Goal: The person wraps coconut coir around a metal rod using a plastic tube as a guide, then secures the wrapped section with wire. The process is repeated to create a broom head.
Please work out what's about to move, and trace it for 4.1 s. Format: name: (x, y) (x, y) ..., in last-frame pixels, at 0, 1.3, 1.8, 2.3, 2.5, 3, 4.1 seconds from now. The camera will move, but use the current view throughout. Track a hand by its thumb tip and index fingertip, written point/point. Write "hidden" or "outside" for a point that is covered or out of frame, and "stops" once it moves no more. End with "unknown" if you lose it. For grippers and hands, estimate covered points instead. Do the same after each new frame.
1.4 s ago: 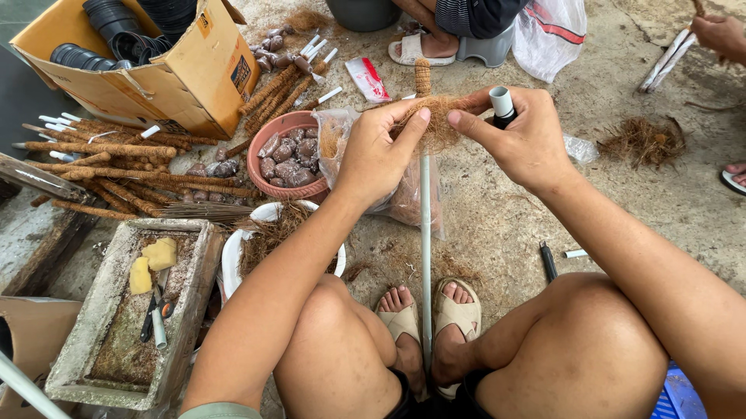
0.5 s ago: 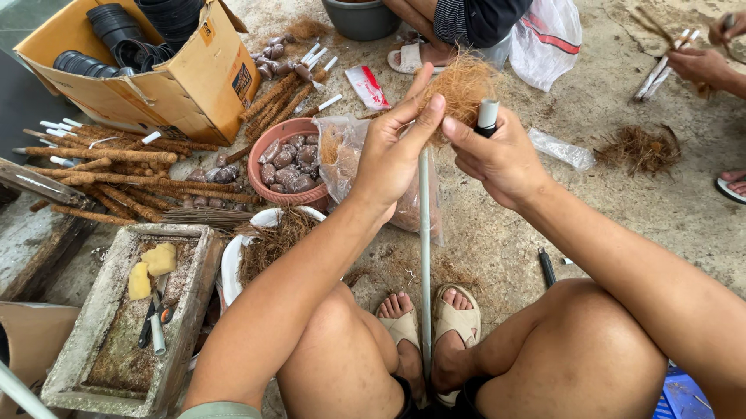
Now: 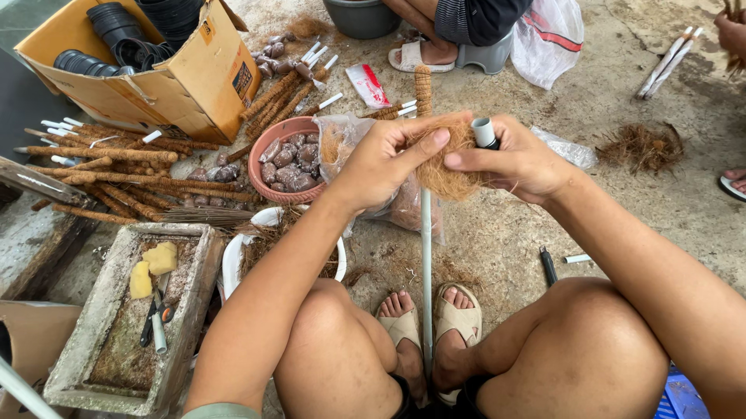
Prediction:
tuft of brown coconut coir: (448, 163) (454, 157) (427, 111) (448, 88) (448, 102) (436, 138) (401, 79)
short plastic tube wound with black thread: (485, 134) (487, 129) (500, 108) (480, 118) (490, 115) (473, 124) (498, 114)
left hand: (448, 138)/(466, 113) (447, 133)/(451, 120) (407, 96)/(417, 88) (417, 91)/(429, 78) (423, 105)/(439, 94) (437, 124)/(458, 79) (389, 89)/(396, 79)
right hand: (452, 160)/(444, 150) (454, 144)/(455, 158) (469, 119)/(444, 101) (442, 112)/(455, 134) (456, 123)/(460, 136) (440, 124)/(462, 149) (461, 123)/(444, 100)

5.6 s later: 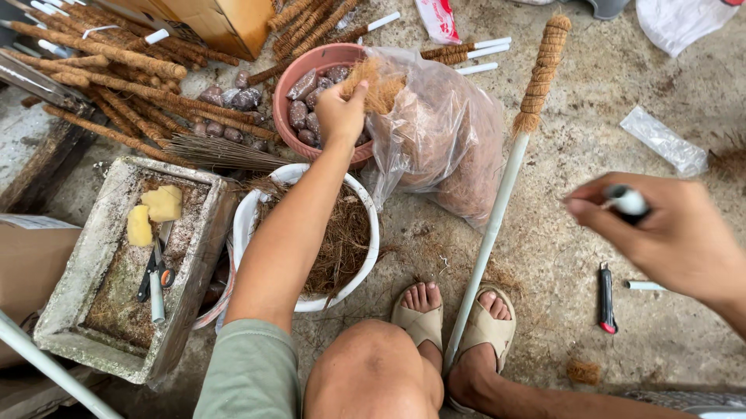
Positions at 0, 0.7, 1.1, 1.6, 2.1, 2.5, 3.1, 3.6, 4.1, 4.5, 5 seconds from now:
tuft of brown coconut coir: (375, 85) (382, 86) (373, 74) (377, 73) (337, 58) (430, 102) (518, 218) (516, 236) (488, 268) (508, 274) (498, 269)
short plastic tube wound with black thread: (628, 204) (393, 120) (381, 109) (383, 104) (409, 126) (484, 138) (592, 236) (583, 239) (551, 248) (570, 242) (564, 251)
clear plastic bag of coir: (436, 137) (438, 129) (431, 136) (430, 138) (411, 158) (440, 208) stops
left hand: (364, 82)/(361, 83) (376, 93)/(374, 87) (363, 80)/(358, 77) (370, 77)/(366, 76) (335, 59)/(338, 58) (427, 113)/(435, 98) (516, 236)/(509, 211) (512, 243)/(498, 220) (503, 239)/(509, 195) (491, 272)/(540, 226) (502, 258)/(496, 210)
right hand: (574, 212)/(574, 212) (390, 128)/(391, 113) (392, 117)/(393, 112) (386, 113)/(389, 110) (387, 129)/(399, 112) (442, 136)/(448, 145) (523, 229)/(521, 222) (526, 226)/(523, 227) (494, 249)/(495, 256) (529, 240)/(515, 237) (507, 247)/(494, 240)

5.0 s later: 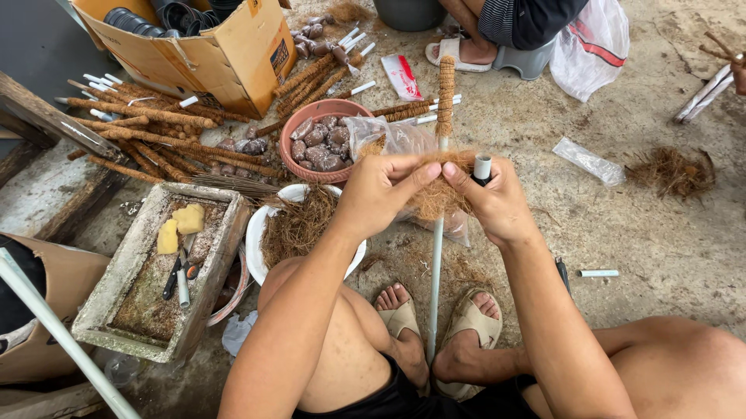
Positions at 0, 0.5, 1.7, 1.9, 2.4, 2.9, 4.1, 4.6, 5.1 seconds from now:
tuft of brown coconut coir: (441, 186) (438, 184) (434, 194) (433, 201) (439, 207) (431, 213) (423, 192) (421, 171) (426, 172)
left hand: (437, 168)/(434, 146) (426, 165)/(426, 158) (424, 177)/(427, 167) (432, 184)/(437, 168) (424, 188)/(446, 176) (442, 185)/(442, 156) (430, 175)/(435, 164) (420, 156)/(419, 142) (422, 158)/(424, 143)
right hand: (444, 170)/(438, 171) (448, 168)/(451, 183) (432, 187)/(431, 183) (433, 193)/(432, 190) (449, 188)/(439, 178) (437, 201)/(438, 197) (443, 181)/(448, 176) (444, 164)/(454, 159) (449, 161)/(453, 163)

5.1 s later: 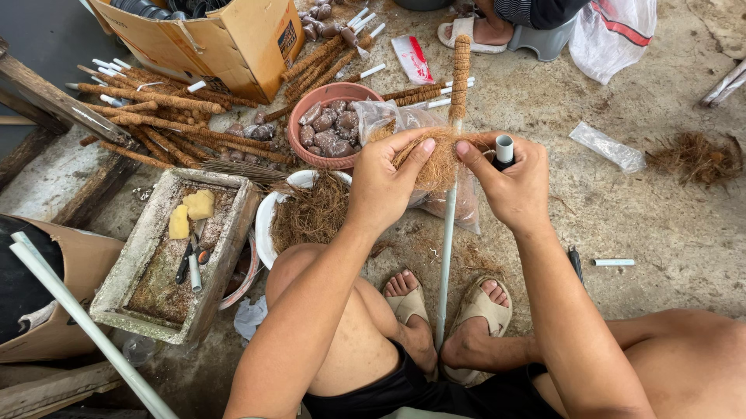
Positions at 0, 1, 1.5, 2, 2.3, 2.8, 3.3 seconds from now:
tuft of brown coconut coir: (436, 159) (432, 179) (439, 180) (447, 174) (438, 177) (435, 168) (491, 164)
short plastic tube wound with black thread: (504, 151) (471, 184) (477, 186) (513, 155) (502, 165) (520, 161) (562, 153)
left hand: (432, 146)/(434, 130) (436, 155)/(443, 143) (447, 157)/(450, 145) (449, 156)/(457, 145) (452, 159)/(457, 149) (447, 155)/(447, 151) (501, 157)/(502, 152)
right hand: (460, 148)/(465, 150) (445, 184)/(435, 145) (445, 202)/(442, 141) (479, 152)/(464, 156) (455, 168)/(464, 164) (477, 154)/(480, 154) (522, 143)/(516, 149)

